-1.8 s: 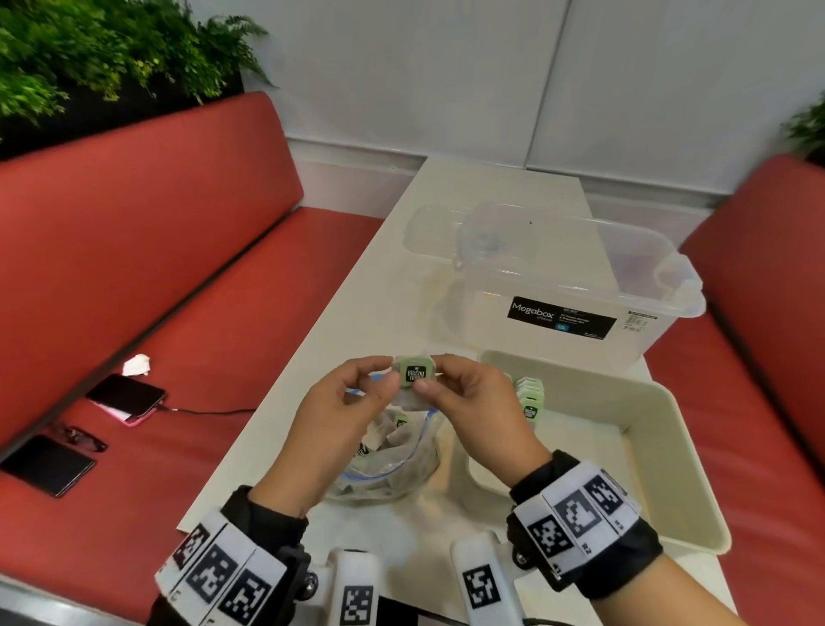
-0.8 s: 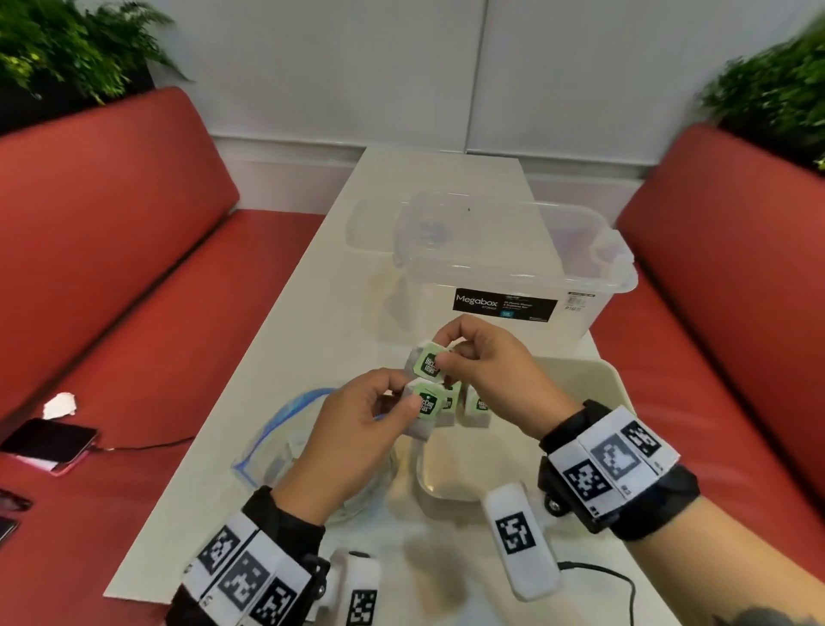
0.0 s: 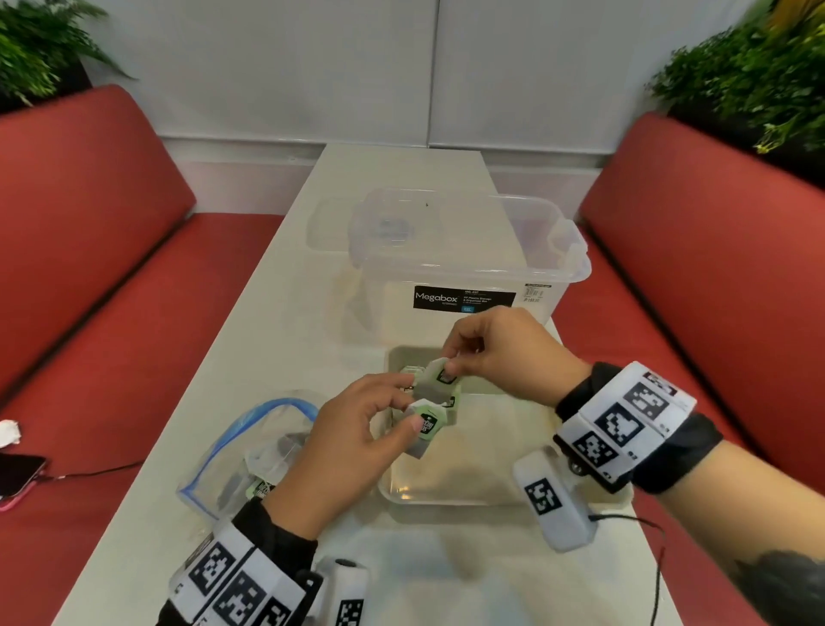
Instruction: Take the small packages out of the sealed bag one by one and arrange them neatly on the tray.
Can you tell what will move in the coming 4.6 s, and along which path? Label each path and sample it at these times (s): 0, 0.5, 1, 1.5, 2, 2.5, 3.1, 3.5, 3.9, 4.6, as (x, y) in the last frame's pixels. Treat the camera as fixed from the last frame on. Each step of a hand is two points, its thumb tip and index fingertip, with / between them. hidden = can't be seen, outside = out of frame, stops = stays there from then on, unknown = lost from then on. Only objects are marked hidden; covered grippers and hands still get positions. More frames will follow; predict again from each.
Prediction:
tea bag with green tag: (437, 381) (480, 364) (480, 377) (474, 384) stops
tea bag with green tag: (424, 426) (432, 487) (432, 498) (434, 499) (433, 496) (427, 463) (435, 375) (458, 403) (456, 401) (489, 383)
left hand: (419, 421)/(421, 422) (433, 475)/(440, 462) (429, 485)/(442, 472) (430, 483)/(443, 472) (430, 483)/(441, 473) (426, 459)/(430, 447) (416, 382)/(420, 364) (457, 397)/(447, 355) (466, 395)/(456, 361) (406, 460)/(418, 423)
right hand: (442, 368)/(443, 363) (491, 350)/(491, 352) (482, 360)/(472, 337) (475, 363)/(469, 344) (476, 363)/(470, 348) (473, 368)/(468, 343) (444, 366)/(448, 366) (450, 377)/(447, 376) (448, 374)/(448, 375) (489, 367)/(484, 370)

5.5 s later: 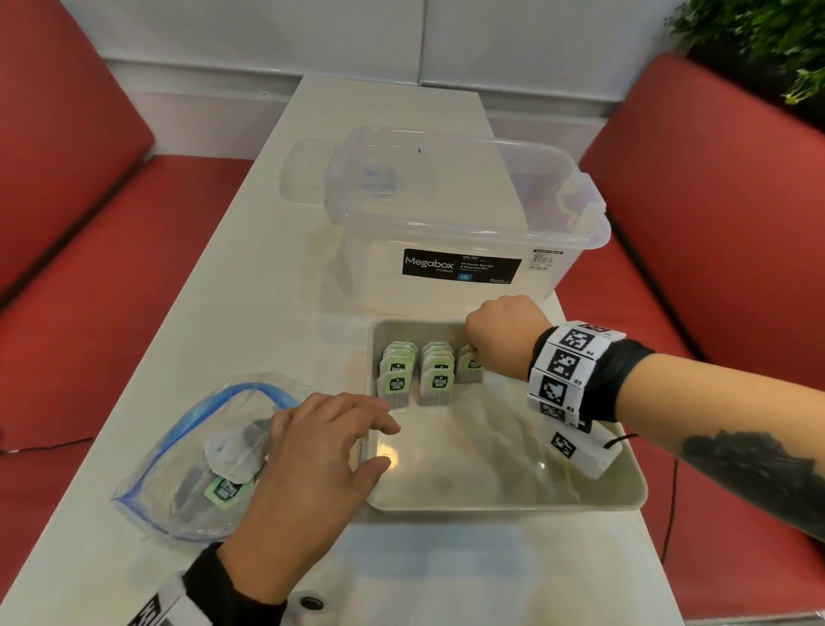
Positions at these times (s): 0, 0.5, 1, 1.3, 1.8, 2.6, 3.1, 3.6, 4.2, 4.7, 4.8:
tea bag with green tag: hidden hidden hidden hidden hidden hidden (226, 471) (265, 453) (361, 397) (464, 379) (489, 370)
tea bag with green tag: hidden hidden hidden hidden hidden (230, 508) (256, 492) (305, 485) (404, 420) (438, 417) (440, 428)
clear zip bag with blue seal: (213, 461) (213, 461) (213, 461) (235, 488) (216, 520) (215, 516) (238, 487) stops
left hand: (387, 470)/(398, 431) (389, 471)/(398, 435) (206, 427)/(235, 432) (189, 516)/(195, 459) (204, 558)/(198, 462) (223, 496)/(206, 462) (241, 492)/(238, 482) (291, 476)/(287, 486) (391, 424)/(384, 430) (425, 417)/(417, 417) (423, 429)/(421, 427)
right hand: (478, 338)/(483, 338) (483, 336)/(485, 337) (433, 331)/(440, 330) (268, 419)/(255, 424) (217, 515)/(195, 463) (255, 462)/(235, 451) (253, 446)/(223, 425) (293, 395)/(224, 376) (358, 360)/(341, 355) (447, 353)/(444, 344) (470, 349)/(466, 340)

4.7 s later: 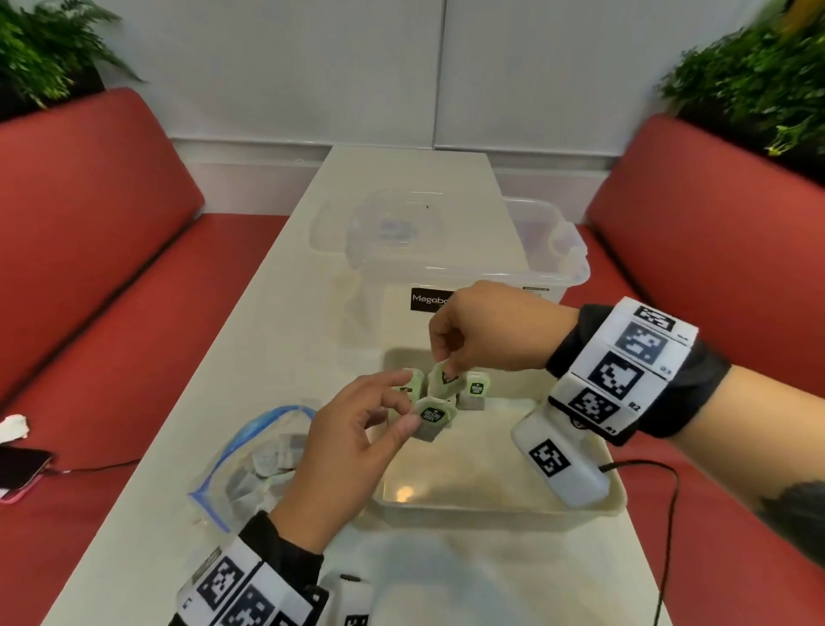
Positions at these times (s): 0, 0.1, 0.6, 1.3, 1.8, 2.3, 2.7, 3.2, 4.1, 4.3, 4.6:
tea bag with green tag: (445, 379) (469, 377) (472, 390) (466, 390) (469, 396) (469, 396) (469, 396) (469, 396) hidden hidden hidden
tea bag with green tag: (431, 418) (433, 428) (445, 453) (446, 458) (433, 436) (411, 394) (416, 391) (409, 385) (467, 382) (474, 391) (474, 402)
left hand: (419, 417)/(414, 418) (418, 427)/(418, 428) (434, 452)/(434, 452) (435, 455)/(435, 455) (424, 436)/(420, 431) (396, 392)/(391, 396) (410, 389)/(416, 386) (403, 382)/(412, 371) (421, 438)/(420, 406) (419, 484)/(418, 451) (408, 497)/(407, 460)
right hand: (441, 369)/(438, 362) (463, 368)/(459, 361) (481, 378)/(479, 379) (481, 372)/(487, 372) (484, 370)/(492, 368) (388, 351)/(411, 367) (394, 345)/(397, 355) (398, 355)/(397, 338) (466, 371)/(465, 361) (483, 379)/(483, 374) (483, 390)/(482, 389)

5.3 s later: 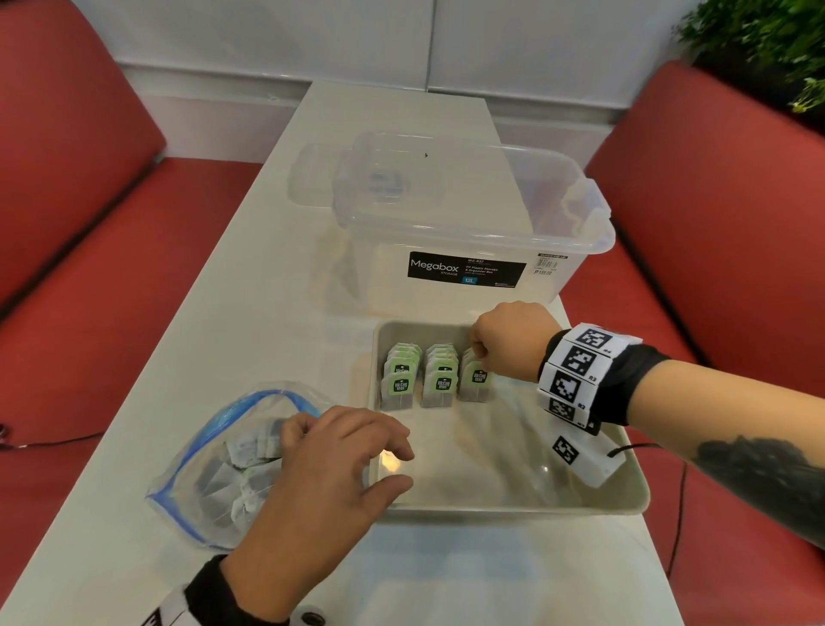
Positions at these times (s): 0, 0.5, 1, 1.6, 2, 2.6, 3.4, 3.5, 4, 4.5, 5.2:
tea bag with green tag: hidden hidden hidden hidden hidden (304, 416) (485, 387) (489, 383) (477, 387) (476, 385) hidden
clear zip bag with blue seal: (237, 466) (237, 466) (235, 516) (253, 505) (245, 498) (230, 511) (230, 511) (230, 511) (230, 511) (230, 511) (264, 507)
left hand: (417, 489)/(410, 456) (225, 444)/(254, 439) (233, 542)/(230, 445) (232, 543)/(227, 442) (250, 504)/(235, 430) (320, 426)/(321, 418) (406, 466)/(413, 443) (395, 478)/(404, 458) (384, 500)/(403, 463) (387, 478)/(393, 449) (227, 527)/(243, 444)
right hand: (484, 349)/(482, 351) (444, 345)/(450, 342) (253, 493)/(245, 489) (243, 497)/(244, 485) (249, 469)/(239, 433) (306, 389)/(286, 392) (487, 368)/(479, 363) (495, 368)/(488, 367) (484, 370)/(481, 371) (487, 354)/(484, 354) (317, 426)/(310, 426)

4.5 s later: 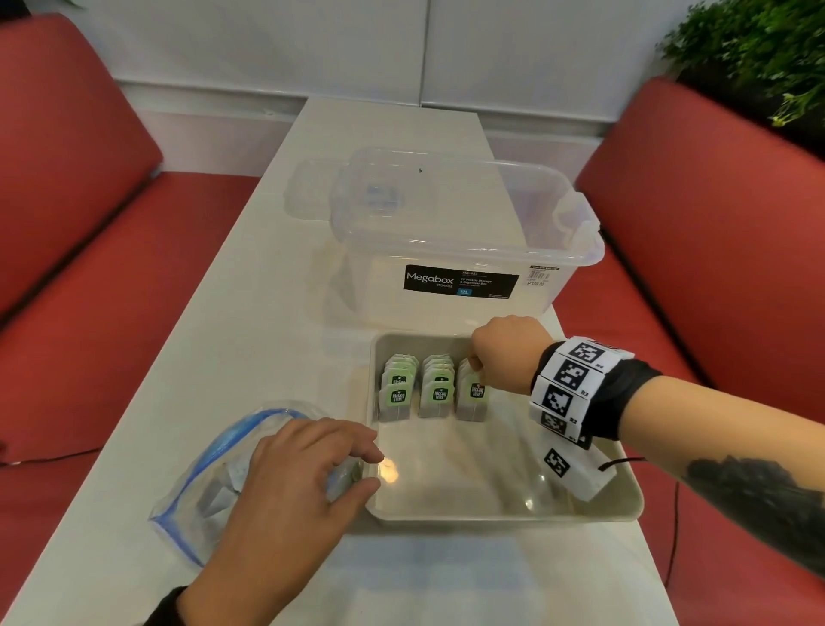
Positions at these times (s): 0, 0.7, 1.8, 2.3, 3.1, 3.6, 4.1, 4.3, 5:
tea bag with green tag: hidden hidden hidden (192, 539) (287, 522) (403, 441) (426, 435) (485, 425) (535, 358)
tea bag with green tag: hidden hidden hidden (228, 452) (273, 455) (306, 461) (419, 456) (430, 453) (440, 471)
white tea bag: hidden hidden hidden (219, 434) (230, 430) (276, 422) (412, 411) (420, 413) hidden
clear zip bag with blue seal: (227, 483) (276, 502) (261, 503) (253, 502) stops
left hand: (386, 489)/(392, 460) (227, 541)/(243, 457) (237, 537)/(218, 448) (244, 491)/(235, 438) (250, 445)/(279, 419) (295, 434)/(311, 409) (424, 430)/(427, 430) (430, 432)/(450, 407) (443, 473)/(429, 465)
right hand: (482, 364)/(480, 364) (316, 438)/(310, 439) (254, 472)/(251, 457) (229, 481)/(246, 447) (330, 431)/(321, 437) (407, 348)/(356, 324) (403, 385)/(387, 372) (449, 375)/(449, 367) (526, 343)/(523, 338)

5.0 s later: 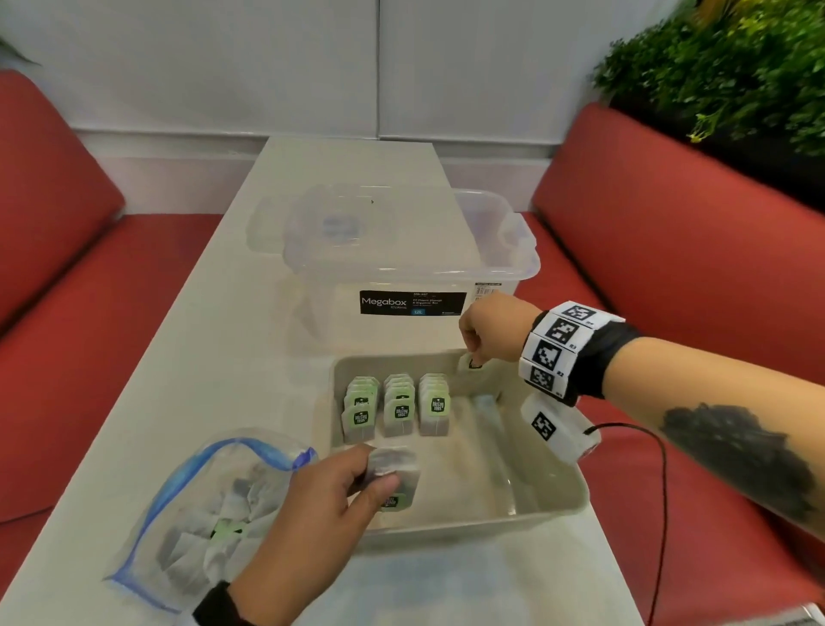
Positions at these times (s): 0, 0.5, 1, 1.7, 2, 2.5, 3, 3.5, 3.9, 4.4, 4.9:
tea bag with green tag: (474, 368) (467, 376) (464, 382) stops
tea bag with green tag: (393, 484) (392, 481) (393, 479) (394, 479) (382, 464) (366, 426) (408, 398) (389, 389) (414, 390) (486, 381) (467, 391)
white tea bag: hidden hidden hidden hidden (371, 428) (327, 396) (326, 419) (395, 432) (402, 429) (397, 453) (403, 471)
left hand: (392, 484)/(386, 480) (401, 476)/(394, 477) (392, 481)/(395, 476) (401, 472)/(398, 476) (384, 459)/(392, 433) (351, 411)/(360, 388) (316, 413)/(340, 392) (392, 425)/(411, 425) (399, 425)/(420, 418) (394, 454)/(397, 466) (399, 468)/(401, 476)
right hand: (477, 355)/(474, 351) (467, 363)/(463, 336) (467, 371)/(462, 348) (474, 378)/(466, 353) (466, 375)/(461, 343) (368, 465)/(403, 453) (418, 382)/(405, 378) (393, 379)/(393, 378) (406, 390)/(411, 387) (485, 373)/(480, 368) (468, 368)/(473, 370)

